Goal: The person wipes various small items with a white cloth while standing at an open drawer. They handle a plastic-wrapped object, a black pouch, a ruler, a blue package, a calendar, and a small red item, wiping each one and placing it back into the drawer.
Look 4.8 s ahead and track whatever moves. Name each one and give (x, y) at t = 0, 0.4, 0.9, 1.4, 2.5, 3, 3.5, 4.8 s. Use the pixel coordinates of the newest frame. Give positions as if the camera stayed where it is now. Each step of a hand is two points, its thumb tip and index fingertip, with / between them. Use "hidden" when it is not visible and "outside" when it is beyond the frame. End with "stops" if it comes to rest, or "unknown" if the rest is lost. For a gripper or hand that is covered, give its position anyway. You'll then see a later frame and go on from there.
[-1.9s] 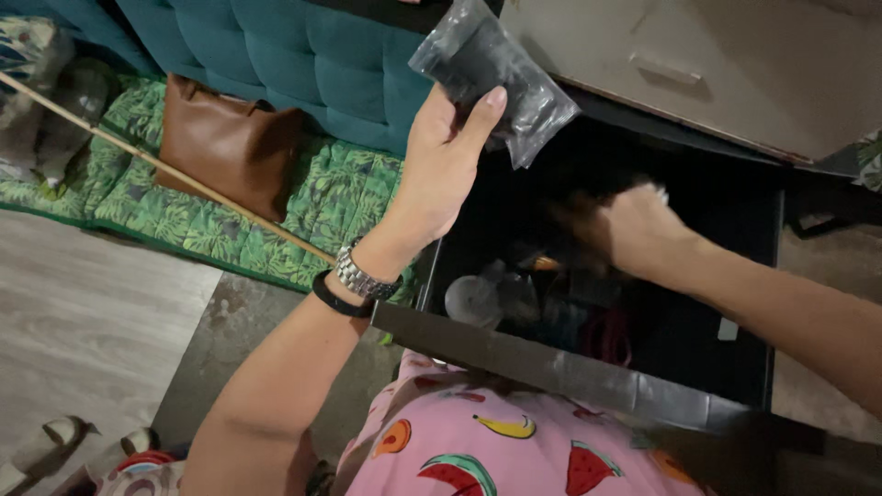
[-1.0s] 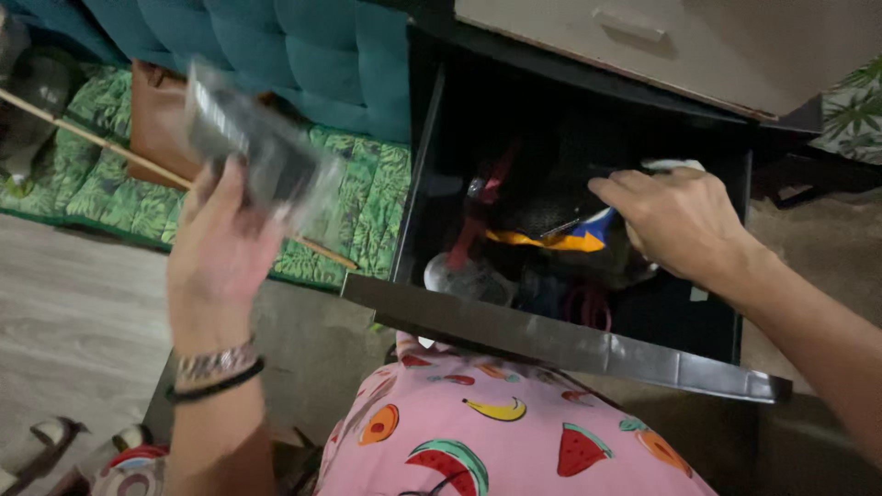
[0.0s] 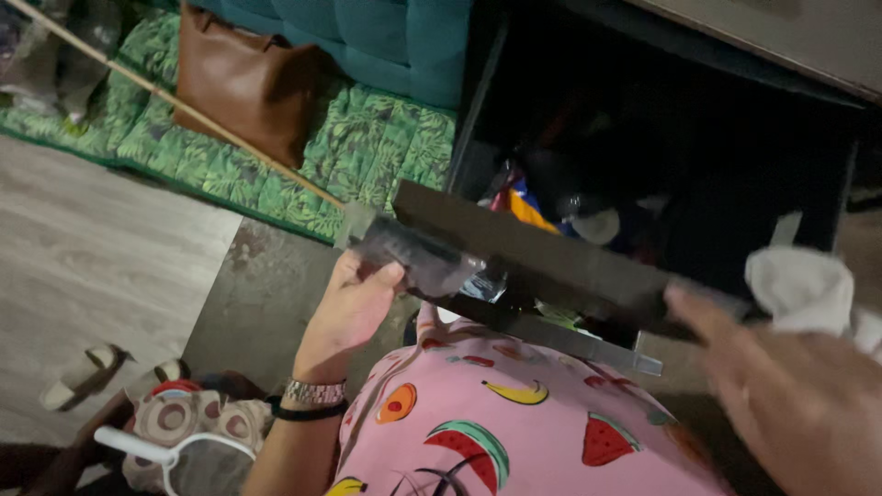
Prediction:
dark item in clear plastic wrap: (411, 256) (486, 228) (593, 282) hidden hidden hidden hidden hidden
white cloth: (803, 292) (865, 146) outside (817, 149) (840, 248) (757, 250) (591, 152) (795, 81)
black textured pouch: hidden hidden hidden hidden (580, 194) (580, 187) (599, 78) (647, 156)
large black drawer: (634, 179) (669, 127) (702, 124) (701, 116) (678, 246) stops
left hand: (399, 263)/(405, 254) (479, 246)/(465, 235) (562, 279)/(578, 269) (602, 343)/(629, 319) (556, 186)/(552, 162) (573, 198)/(548, 188) (524, 130)/(576, 153) (599, 115)/(588, 55)
right hand: (712, 369)/(697, 309) (747, 195)/(752, 159) (745, 158)/(756, 147) (725, 194)/(774, 139) (847, 217)/(877, 147) (793, 232)/(801, 204) (534, 295)/(523, 256) (752, 48)/outside

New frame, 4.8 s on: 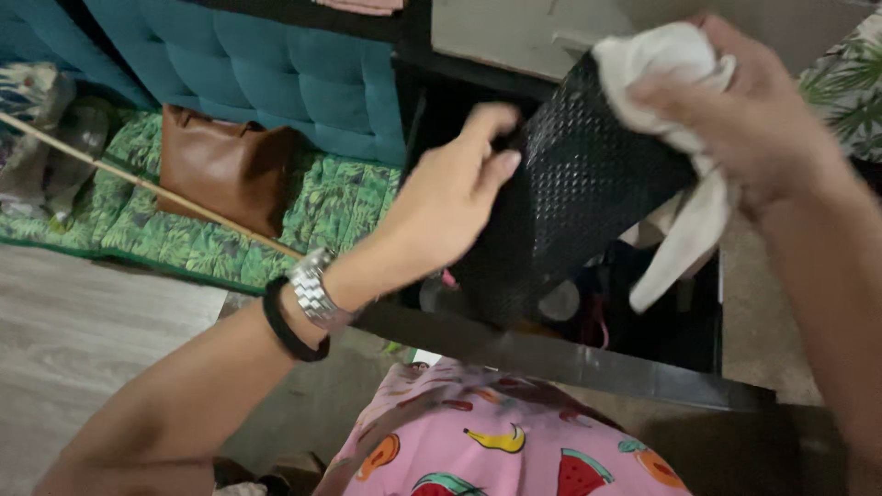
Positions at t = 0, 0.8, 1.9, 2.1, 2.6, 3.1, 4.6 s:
white cloth: (675, 117) (454, 235) (629, 258) (655, 267) (625, 334) (624, 339) (648, 290)
black textured pouch: (572, 186) (512, 68) (552, 236) (561, 256) (545, 269) (547, 275) (538, 262)
white wrapper with green print: hidden hidden hidden hidden (526, 268) (530, 267) (614, 237)
left hand: (520, 156)/(508, 108) (414, 58)/(544, 70) (541, 330)/(578, 143) (539, 314)/(582, 172) (509, 338)/(589, 217) (505, 344)/(597, 227) (515, 331)/(567, 219)
right hand: (635, 95)/(669, 31) (467, 269)/(452, 229) (583, 275)/(590, 226) (602, 282)/(606, 262) (593, 334)/(587, 289) (591, 357)/(591, 310) (645, 243)/(626, 227)

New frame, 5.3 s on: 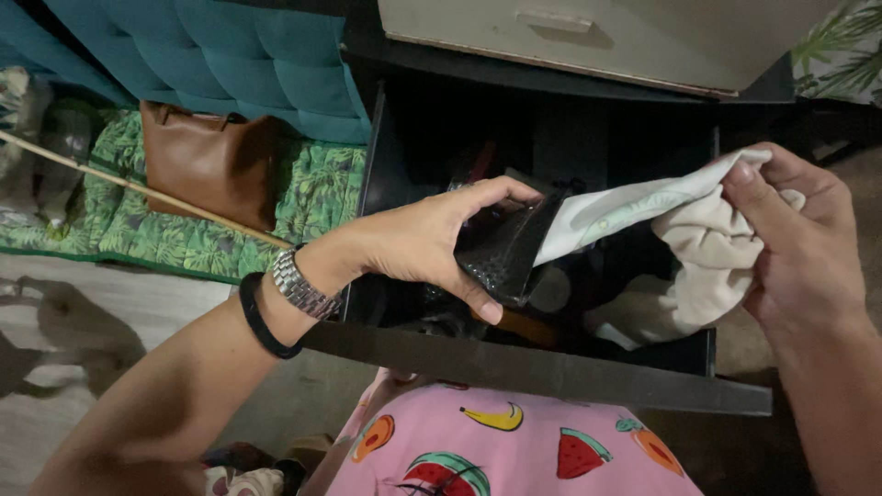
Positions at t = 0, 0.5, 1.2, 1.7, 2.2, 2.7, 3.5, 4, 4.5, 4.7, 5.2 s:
white cloth: (703, 262) (720, 280) (614, 292) hidden hidden hidden (599, 253) (563, 306) (588, 269) (582, 282) (593, 322)
black textured pouch: (507, 248) (507, 252) (533, 223) (513, 252) (518, 260) (521, 244) (512, 211) (520, 211) (526, 226) (528, 227) (526, 245)
white wrapper with green print: (641, 204) (655, 219) (583, 268) hidden hidden hidden (547, 220) (533, 276) (542, 276) (538, 282) (545, 291)
left hand: (490, 322)/(539, 205) (488, 330)/(546, 203) (527, 288)/(536, 145) (481, 330)/(564, 220) (508, 338)/(573, 194) (510, 304)/(555, 181) (523, 281)/(533, 133) (535, 269)/(543, 126) (541, 265)/(556, 135) (538, 269)/(555, 149) (530, 282)/(568, 165)
right hand: (739, 168)/(714, 184) (752, 208)/(742, 195) (582, 286)/(565, 264) (555, 319)/(544, 289) (544, 305)/(547, 274) (570, 269)/(566, 255) (590, 225)/(607, 182) (560, 285)/(539, 257) (561, 252)/(563, 227) (557, 257)/(574, 235) (559, 266)/(581, 260)

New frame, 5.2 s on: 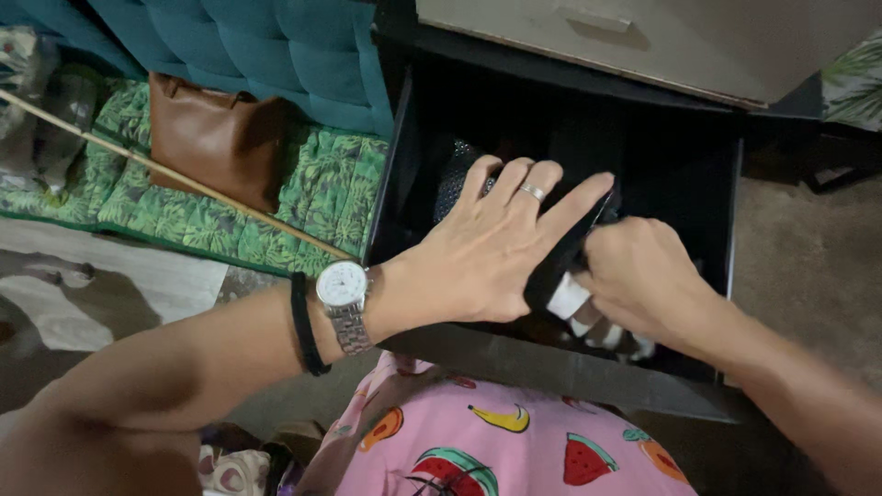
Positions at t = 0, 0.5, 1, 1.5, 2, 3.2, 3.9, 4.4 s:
white cloth: (606, 331) (593, 304) (689, 255) (735, 274) (636, 242) (698, 192) (666, 180) (630, 310)
black textured pouch: (551, 248) (556, 234) (523, 215) (525, 214) (531, 202) (540, 190) (567, 121) hidden
white wrapper with green print: (566, 296) (584, 265) (548, 238) (550, 234) (562, 197) hidden hidden hidden
thin white stick: hidden hidden (655, 167) (698, 188) (634, 169) hidden hidden hidden
left hand: (550, 286)/(603, 171) (553, 299)/(582, 145) (520, 284)/(538, 137) (520, 284)/(538, 141) (542, 281)/(549, 123) (495, 95)/(527, 86) (508, 48)/(523, 61) (291, 90)/(323, 77)
right hand: (576, 271)/(599, 267) (563, 245)/(555, 225) (752, 152)/(717, 154) (837, 182)/(800, 185) (666, 163)/(653, 148) (572, 164)/(581, 96) (675, 79)/(664, 73) (590, 305)/(573, 240)

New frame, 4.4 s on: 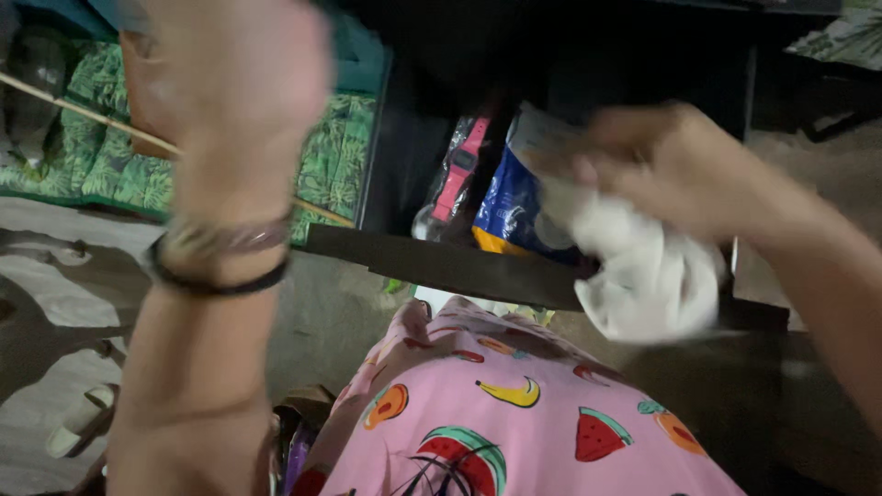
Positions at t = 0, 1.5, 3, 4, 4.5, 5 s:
white cloth: (641, 273) (652, 311) (686, 206) (682, 134) (654, 173) (599, 178)
large black drawer: (558, 158) (582, 157) stops
pink watch in clear plastic sleeve: (462, 163) (462, 163) (577, 157) (559, 135) (561, 101) (551, 75)
left hand: (252, 31)/(291, 16) (309, 62)/(301, 25) (539, 208)/(589, 156) (515, 213)/(585, 91) (532, 187)/(550, 81) (535, 143)/(518, 69)
right hand: (599, 269)/(578, 201) (617, 311)/(635, 261) (665, 124)/(696, 38) (719, 33)/(678, 50) (645, 99)/(598, 115) (566, 148)/(534, 120)

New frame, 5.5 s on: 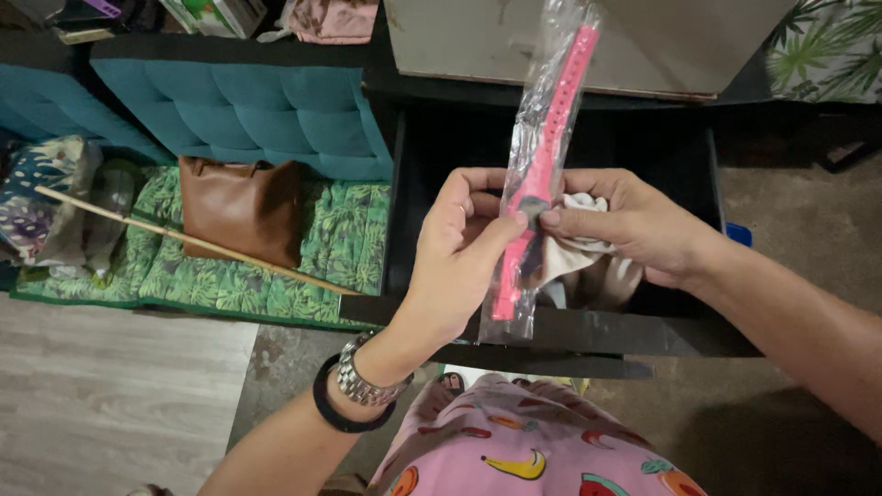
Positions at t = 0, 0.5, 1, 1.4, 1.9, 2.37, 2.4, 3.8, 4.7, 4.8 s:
white cloth: (586, 255) (604, 214) (662, 156) (661, 129) (606, 223) (561, 214) (565, 223) (512, 193) (538, 176) (526, 167)
pink watch in clear plastic sleeve: (539, 179) (580, 202) (586, 244) (470, 142) (422, 133) (501, 143) (498, 146) (439, 163) (493, 165) (511, 184)
left hand: (523, 215)/(514, 184) (557, 245)/(549, 221) (564, 275)/(547, 261) (529, 189)/(522, 163) (422, 144)/(445, 128) (504, 170)/(502, 173) (501, 172)/(497, 176) (447, 166)/(497, 133) (498, 175)/(561, 145) (551, 191)/(576, 161)
right hand: (551, 220)/(525, 208) (577, 185)/(552, 168) (682, 79)/(669, 87) (724, 78)/(653, 88) (582, 227)/(587, 154) (546, 242)/(512, 183) (549, 247)/(512, 191) (507, 228)/(513, 100) (542, 190)/(518, 114) (519, 176)/(501, 122)

